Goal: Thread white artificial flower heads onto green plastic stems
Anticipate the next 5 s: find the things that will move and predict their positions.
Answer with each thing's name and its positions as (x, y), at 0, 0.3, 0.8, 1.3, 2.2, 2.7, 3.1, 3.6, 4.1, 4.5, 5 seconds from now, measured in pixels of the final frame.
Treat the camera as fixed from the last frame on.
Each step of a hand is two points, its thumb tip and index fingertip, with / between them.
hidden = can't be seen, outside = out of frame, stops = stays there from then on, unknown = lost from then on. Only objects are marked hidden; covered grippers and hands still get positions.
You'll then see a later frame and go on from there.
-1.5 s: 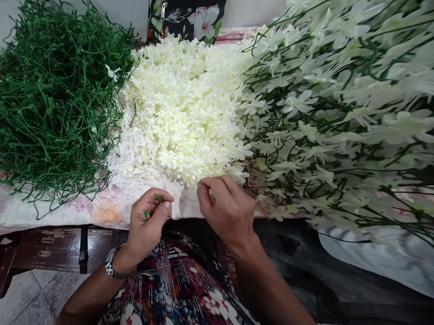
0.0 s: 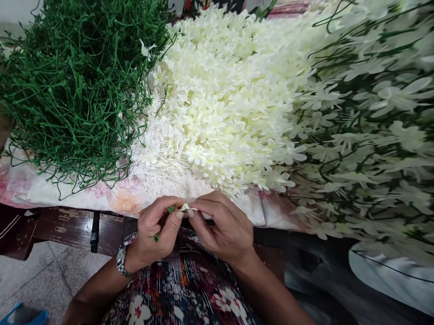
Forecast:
green plastic stem: (167, 215) (160, 214) (161, 220) (162, 217) (168, 216) (172, 217) (168, 216) (150, 210) (151, 217) (134, 211) (134, 205)
white flower head: (185, 209) (179, 213) (183, 214) (190, 216) (199, 216) (204, 218) (191, 214) (170, 206) (172, 213) (155, 208) (154, 204)
left hand: (179, 215)/(184, 203) (177, 211)/(180, 212) (177, 212)/(179, 215) (183, 221)/(184, 218) (182, 216)/(188, 216) (186, 217)/(193, 218) (185, 215)/(187, 221) (164, 207)/(165, 209) (165, 213)/(168, 214) (151, 207)/(150, 206) (148, 202)/(148, 201)
right hand: (190, 212)/(188, 208) (187, 216)/(184, 216) (176, 223)/(182, 220) (187, 218)/(190, 220) (202, 209)/(202, 218) (207, 207)/(206, 224) (194, 210)/(196, 223) (218, 193)/(211, 179) (178, 218)/(173, 214) (181, 205)/(173, 198) (180, 194)/(170, 192)

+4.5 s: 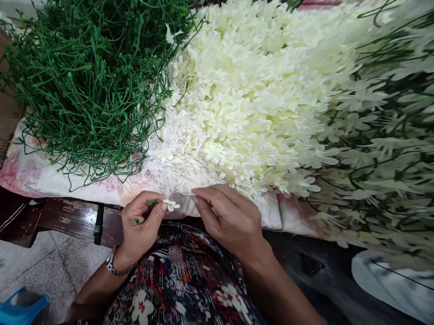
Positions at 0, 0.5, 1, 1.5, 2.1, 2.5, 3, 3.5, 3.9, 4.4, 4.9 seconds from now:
green plastic stem: (148, 207) (148, 201) (160, 197) (151, 197) (158, 200) (157, 199) (156, 199) (162, 204) (161, 210) (131, 198) (137, 199)
white flower head: (170, 205) (169, 201) (184, 198) (172, 195) (181, 203) (181, 203) (182, 206) (186, 210) (183, 214) (158, 198) (162, 200)
white plastic stamen: hidden hidden (204, 200) (190, 194) (189, 208) (186, 208) (186, 208) (193, 210) (188, 214) hidden hidden
left hand: (165, 204)/(164, 202) (163, 199)/(162, 197) (179, 198)/(177, 199) (167, 195)/(166, 195) (180, 201)/(178, 203) (177, 201)/(177, 204) (177, 202)/(177, 203) (181, 209)/(183, 206) (181, 213)/(181, 212) (156, 197)/(153, 195) (160, 199)/(157, 197)
right hand: (198, 203)/(190, 196) (197, 192)/(187, 189) (210, 198)/(212, 196) (202, 198)/(198, 194) (196, 212)/(191, 208) (190, 211)/(186, 207) (188, 211)/(183, 207) (191, 212)/(191, 210) (187, 215)/(182, 213) (194, 218)/(194, 213) (192, 195)/(194, 197)

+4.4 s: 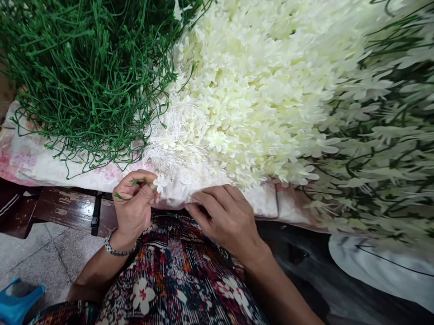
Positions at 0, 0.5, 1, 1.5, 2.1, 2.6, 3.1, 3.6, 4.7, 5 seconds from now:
green plastic stem: (132, 183) (139, 184) (163, 199) (172, 199) (180, 219) (185, 218) (185, 215) (188, 221) stops
white flower head: (160, 183) (165, 185) (181, 201) (190, 205) (199, 204) (197, 208) (198, 209) (200, 211) (194, 211) (193, 209)
left hand: (158, 183)/(155, 180) (162, 184)/(159, 182) (178, 198)/(181, 200) (182, 199)/(193, 198) (182, 204)/(195, 195) (184, 206)/(196, 202) (187, 207)/(199, 202) (183, 207)/(196, 207) (174, 209)/(186, 216) (175, 209)/(187, 215)
right hand: (194, 205)/(194, 201) (193, 182)/(195, 184) (188, 204)/(180, 192) (196, 205)/(197, 206) (205, 204)/(207, 205) (201, 211)/(196, 203) (204, 210)/(200, 206) (206, 211)/(202, 211) (198, 210)/(196, 211) (197, 208)/(195, 210)

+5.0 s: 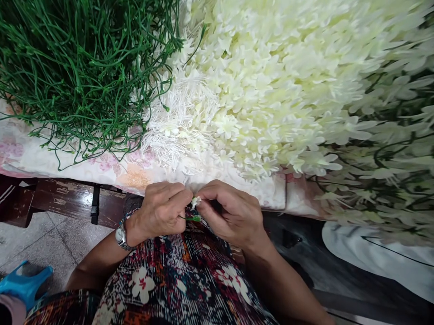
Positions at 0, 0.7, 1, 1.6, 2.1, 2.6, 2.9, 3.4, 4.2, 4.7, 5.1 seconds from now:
green plastic stem: (193, 217) (181, 206) (184, 206) (193, 210) (195, 209) (182, 200) (171, 196) (177, 202) (179, 198) (184, 201) (166, 187)
white flower head: (195, 202) (198, 197) (196, 194) (197, 193) (196, 192) (195, 193) (193, 196) (192, 192) (190, 186) stops
white plastic stamen: hidden (207, 197) hidden hidden hidden hidden (204, 199) hidden hidden hidden (200, 189)
left hand: (175, 202)/(188, 208) (185, 196)/(197, 199) (187, 196)/(195, 198) (186, 194)/(194, 198) (185, 195)/(190, 203) (186, 194)/(196, 193) (186, 192)/(191, 197) (181, 194)/(192, 190) (183, 187)/(190, 188) (182, 185)/(188, 191) (182, 186)/(186, 192)
right hand: (200, 201)/(198, 203) (204, 201)/(206, 193) (204, 200)/(200, 198) (201, 196)/(199, 196) (200, 194)/(198, 193) (200, 199)/(197, 198) (200, 201)/(199, 197) (200, 197)/(198, 197) (195, 189)/(193, 189) (194, 188)/(192, 189) (195, 193)/(201, 186)

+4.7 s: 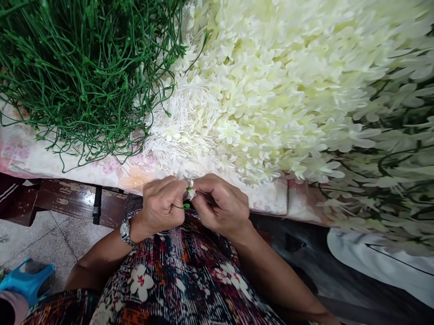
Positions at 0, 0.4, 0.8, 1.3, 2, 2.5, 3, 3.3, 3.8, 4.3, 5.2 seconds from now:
green plastic stem: (184, 205) (167, 191) (168, 193) (169, 189) (178, 208) (179, 205) (180, 213) (160, 193) (158, 192) (164, 198) (184, 204)
white flower head: (191, 190) (189, 192) (190, 197) (189, 196) (192, 198) (190, 191) (190, 190) (185, 189) (185, 194) (193, 199) (187, 240)
white plastic stamen: hidden (201, 195) hidden hidden hidden hidden hidden (196, 192) hidden hidden (195, 248)
left hand: (183, 190)/(188, 195) (183, 190)/(186, 197) (186, 194)/(189, 203) (183, 191)/(185, 206) (179, 198)/(192, 196) (179, 190)/(191, 188) (177, 189)/(190, 191) (179, 188)/(185, 190) (180, 190)/(185, 196) (181, 189)/(190, 182) (194, 185)/(203, 183)
right hand: (195, 193)/(192, 194) (196, 198)/(201, 192) (195, 202)/(191, 201) (192, 199)/(188, 202) (202, 202)/(197, 203) (198, 192)/(195, 195) (196, 191)/(194, 194) (197, 199)/(197, 194) (193, 198)/(188, 197) (199, 202)/(194, 199) (234, 164)/(231, 168)

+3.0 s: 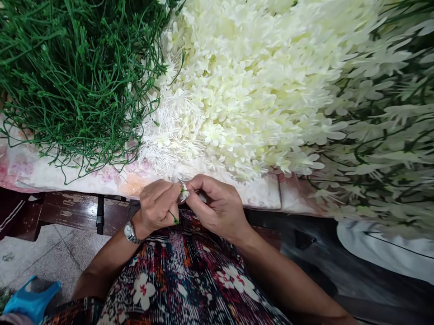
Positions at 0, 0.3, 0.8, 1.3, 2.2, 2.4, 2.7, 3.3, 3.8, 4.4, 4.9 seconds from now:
green plastic stem: (177, 215) (156, 198) (154, 197) (160, 202) (178, 205) (187, 202) (188, 206) (157, 197) (164, 196) (190, 214) (192, 218)
white flower head: (184, 192) (178, 192) (179, 196) (187, 201) (183, 240) (196, 231) (194, 232) (171, 224) (179, 225) (187, 225) (190, 235)
white plastic stamen: hidden (188, 194) hidden hidden (191, 247) (205, 235) (197, 232) (179, 225) (187, 227) (193, 232) (198, 236)
white flower head: hidden hidden hidden hidden hidden (215, 173) (198, 188) (165, 180) (167, 180) (186, 189) (193, 191)
white plastic stamen: hidden hidden hidden hidden hidden hidden hidden hidden (185, 189) (189, 191) (200, 191)
left hand: (172, 193)/(184, 193) (173, 191)/(179, 193) (174, 193)/(179, 199) (175, 192)/(183, 185) (186, 188)/(195, 185) (192, 187)/(198, 178) (190, 192)/(197, 192) (158, 185)/(160, 187) (166, 184)/(166, 186) (173, 199)/(184, 195) (179, 201)/(192, 200)
right hand: (190, 193)/(188, 196) (190, 200)/(188, 196) (187, 200)/(181, 199) (193, 203)/(187, 201) (223, 165)/(221, 169) (227, 176)/(224, 177) (211, 195)/(208, 193) (191, 175)/(189, 178) (197, 190)/(196, 191) (195, 190)/(194, 194) (200, 192)/(198, 194)

